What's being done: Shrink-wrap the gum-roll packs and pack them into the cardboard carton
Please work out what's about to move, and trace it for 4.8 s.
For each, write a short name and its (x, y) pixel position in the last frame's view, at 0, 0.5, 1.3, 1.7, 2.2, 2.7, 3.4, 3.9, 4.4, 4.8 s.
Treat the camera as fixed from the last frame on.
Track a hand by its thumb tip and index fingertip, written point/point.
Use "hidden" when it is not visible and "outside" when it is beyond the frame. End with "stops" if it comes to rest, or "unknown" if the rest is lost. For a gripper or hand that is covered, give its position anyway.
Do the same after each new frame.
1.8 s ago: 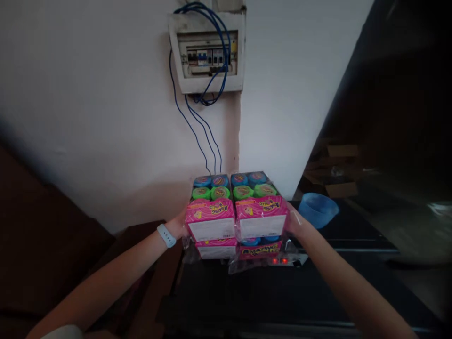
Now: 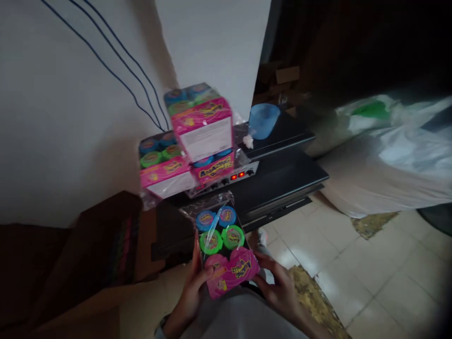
plastic-wrapped pink gum-roll pack: (223, 249) (316, 183) (321, 172) (321, 173) (322, 169) (319, 173) (317, 173) (325, 166) (321, 172) (320, 169)
left hand: (209, 262)/(198, 236) (310, 187)/(290, 177) (319, 176)/(318, 168) (321, 175)/(319, 172) (308, 177)/(307, 167) (313, 180)/(303, 173) (313, 177)/(305, 169) (309, 168)/(305, 165) (312, 167)/(307, 161) (309, 161)/(309, 159)
right hand: (252, 273)/(255, 267) (341, 200)/(342, 196) (337, 174)/(328, 168) (333, 171)/(328, 167) (334, 169)/(327, 166) (326, 175)/(318, 172) (319, 173)/(315, 171) (330, 150)/(325, 149) (322, 156)/(314, 158) (321, 159)/(312, 154)

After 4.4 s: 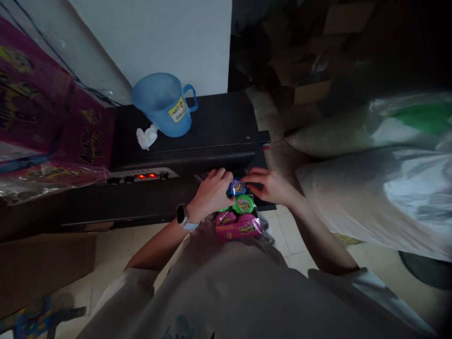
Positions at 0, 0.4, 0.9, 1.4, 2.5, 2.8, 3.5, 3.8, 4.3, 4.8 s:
left hand: (231, 195)/(231, 184) (231, 185)/(229, 184) (228, 184)/(226, 183) (229, 183)/(231, 174) (225, 226)/(210, 194) (233, 249)/(225, 198) (251, 239)/(233, 212) (249, 237)/(234, 211) (246, 240)/(234, 212) (240, 232)/(235, 215)
right hand: (250, 184)/(240, 183) (248, 187)/(241, 177) (244, 185)/(243, 172) (239, 185)/(245, 173) (261, 209)/(258, 198) (252, 242)/(251, 206) (250, 230)/(254, 215) (249, 230)/(255, 217) (250, 229)/(252, 213) (249, 232)/(254, 218)

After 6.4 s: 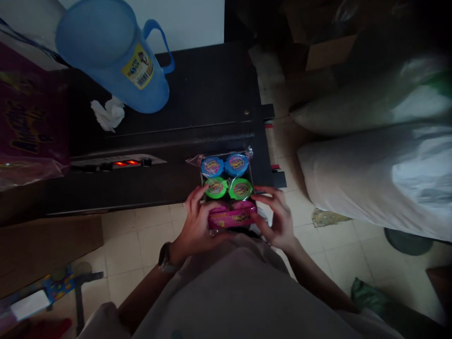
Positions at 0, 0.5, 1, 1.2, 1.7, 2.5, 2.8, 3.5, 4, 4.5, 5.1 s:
left hand: (232, 236)/(220, 205) (217, 198)/(219, 182) (216, 199)/(219, 180) (218, 198)/(220, 179) (219, 194)/(224, 180) (220, 196)/(221, 182) (220, 194)/(222, 182) (197, 196)/(202, 174) (207, 197)/(202, 172) (217, 176)/(219, 156) (211, 176)/(215, 163)
right hand: (253, 214)/(250, 198) (232, 187)/(224, 186) (234, 192)/(228, 184) (231, 188)/(228, 183) (231, 187)/(231, 177) (234, 190)/(225, 177) (232, 188)/(227, 179) (267, 192)/(249, 173) (262, 189)/(257, 167) (249, 165)/(244, 156) (246, 167)/(240, 162)

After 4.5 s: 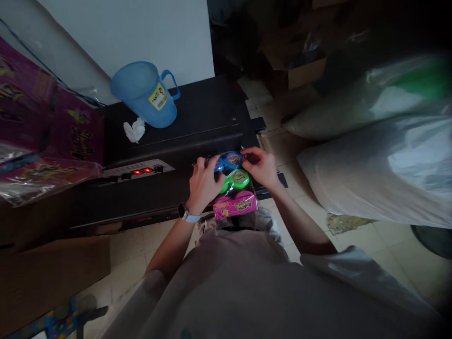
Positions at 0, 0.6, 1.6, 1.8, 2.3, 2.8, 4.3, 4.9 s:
plastic-wrapped pink gum-roll pack: (231, 185) (231, 186) (233, 200) (234, 204) (233, 202) (231, 201) (229, 196) (232, 196)
left hand: (219, 173)/(218, 157) (213, 173)/(215, 162) (207, 201)/(207, 182) (211, 209)/(208, 186) (214, 211)/(209, 187) (215, 209)/(209, 186) (223, 199)/(212, 174) (229, 206)/(229, 193)
right hand: (245, 161)/(239, 155) (240, 160)/(236, 158) (256, 201)/(251, 182) (261, 203)/(261, 183) (231, 185)/(224, 174) (232, 183)/(221, 170) (250, 197)/(247, 171) (244, 205)/(243, 196)

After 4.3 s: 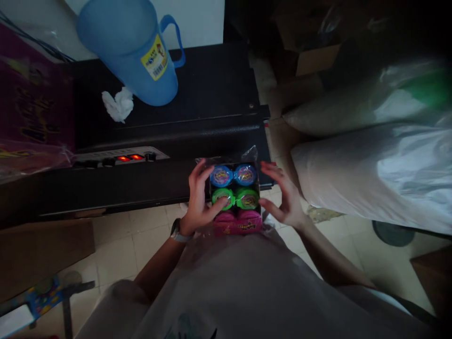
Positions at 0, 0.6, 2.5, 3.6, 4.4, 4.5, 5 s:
plastic-wrapped pink gum-roll pack: (235, 198) (236, 195) (230, 180) (233, 186) stops
left hand: (228, 200)/(218, 170) (232, 205)/(232, 191) unknown
right hand: (258, 200)/(260, 172) (250, 207)/(249, 197) (240, 208)/(255, 177) (247, 165)/(239, 162) (246, 162)/(239, 159) (246, 161)/(241, 160) (249, 189)/(241, 184)

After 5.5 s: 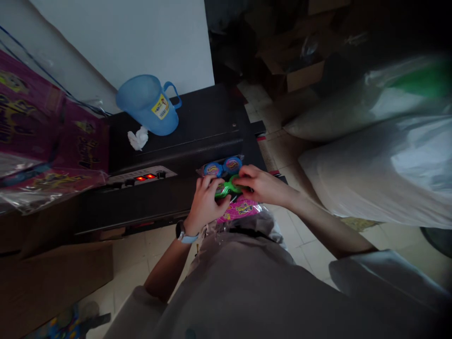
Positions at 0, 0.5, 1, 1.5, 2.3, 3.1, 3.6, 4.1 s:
plastic-wrapped pink gum-roll pack: (228, 189) (229, 189) (229, 188) (229, 189) (230, 189) (229, 191) (235, 209) (234, 212)
left hand: (227, 195)/(225, 183) (199, 197)/(201, 188) (216, 186)/(214, 180) (219, 188)/(217, 184) (225, 195)/(227, 184) (226, 222)/(206, 200) (213, 235)/(206, 203) (231, 229)/(212, 198)
right hand: (243, 189)/(233, 187) (248, 188)/(255, 162) (249, 196)/(246, 194) (243, 202)/(239, 186) (234, 191)/(232, 186) (246, 213)/(252, 189) (251, 246)/(256, 206) (250, 224)/(253, 202)

